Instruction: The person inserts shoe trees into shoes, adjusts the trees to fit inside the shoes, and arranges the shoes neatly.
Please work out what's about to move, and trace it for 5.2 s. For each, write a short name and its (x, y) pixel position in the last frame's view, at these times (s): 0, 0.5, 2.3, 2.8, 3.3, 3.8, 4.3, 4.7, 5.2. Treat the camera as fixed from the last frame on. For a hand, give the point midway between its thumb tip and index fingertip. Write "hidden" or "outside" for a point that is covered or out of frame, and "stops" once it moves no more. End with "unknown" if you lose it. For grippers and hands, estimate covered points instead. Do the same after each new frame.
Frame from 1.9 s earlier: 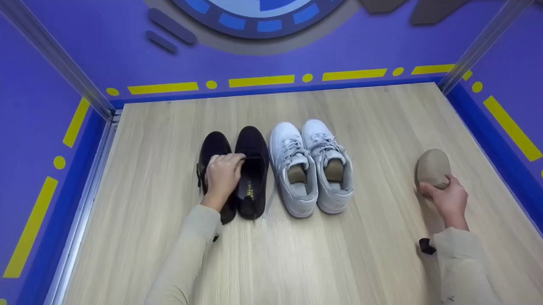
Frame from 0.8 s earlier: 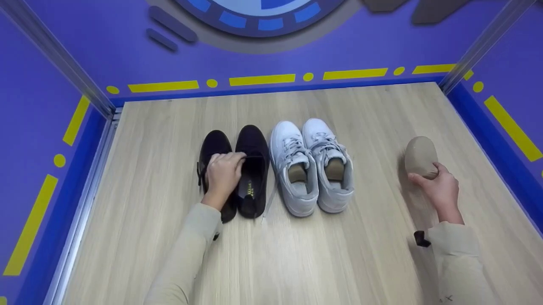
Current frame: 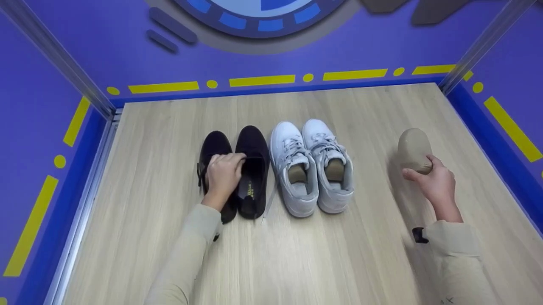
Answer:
tan shoe tree: (415, 150) (411, 146) (392, 139) (384, 140) (376, 141) (367, 141) (358, 143) (350, 145) (340, 149)
right hand: (419, 164) (415, 161) (396, 157) (389, 158) (382, 160) (374, 160) (366, 162) (359, 163) (351, 167)

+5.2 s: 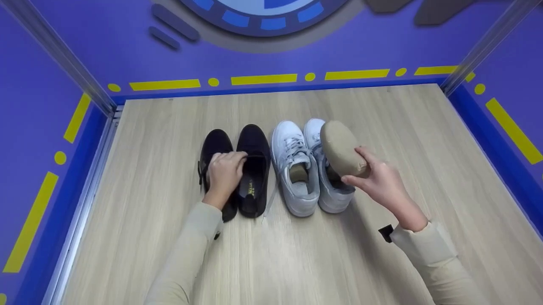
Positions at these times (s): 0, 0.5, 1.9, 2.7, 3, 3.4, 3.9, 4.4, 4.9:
tan shoe tree: (342, 148) (333, 153) (313, 165) (303, 169) (300, 170) (296, 172) (289, 177) (282, 181) (278, 184)
right hand: (352, 167) (345, 170) (325, 181) (316, 186) (313, 186) (310, 189) (303, 192) (297, 196) (292, 199)

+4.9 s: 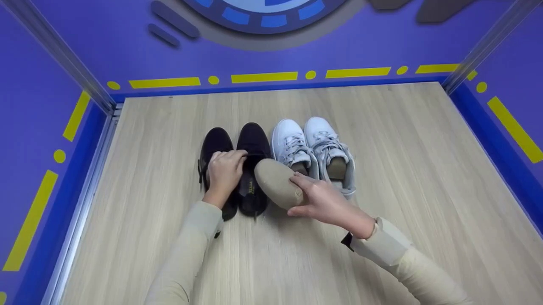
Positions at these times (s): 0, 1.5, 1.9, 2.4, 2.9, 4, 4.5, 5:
tan shoe tree: (278, 183) (266, 185) (265, 184) (272, 201) (282, 219) stops
right hand: (292, 198) (280, 198) (277, 196) (272, 189) (267, 194) (292, 223) stops

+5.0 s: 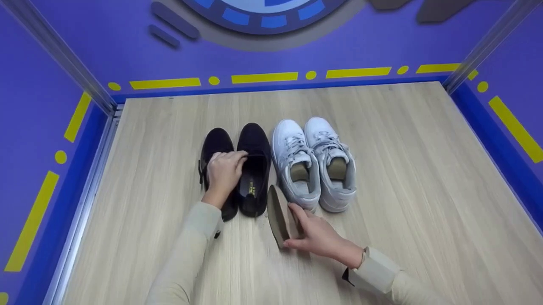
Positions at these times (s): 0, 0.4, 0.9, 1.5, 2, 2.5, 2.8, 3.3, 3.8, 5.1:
tan shoe tree: (282, 218) (282, 216) (281, 209) (276, 204) (266, 197) (259, 192) (256, 189) (254, 187) (251, 185) (248, 180)
right hand: (290, 225) (289, 228) (286, 222) (279, 215) (271, 209) (265, 203) (261, 199) (257, 194) (253, 192) (250, 182)

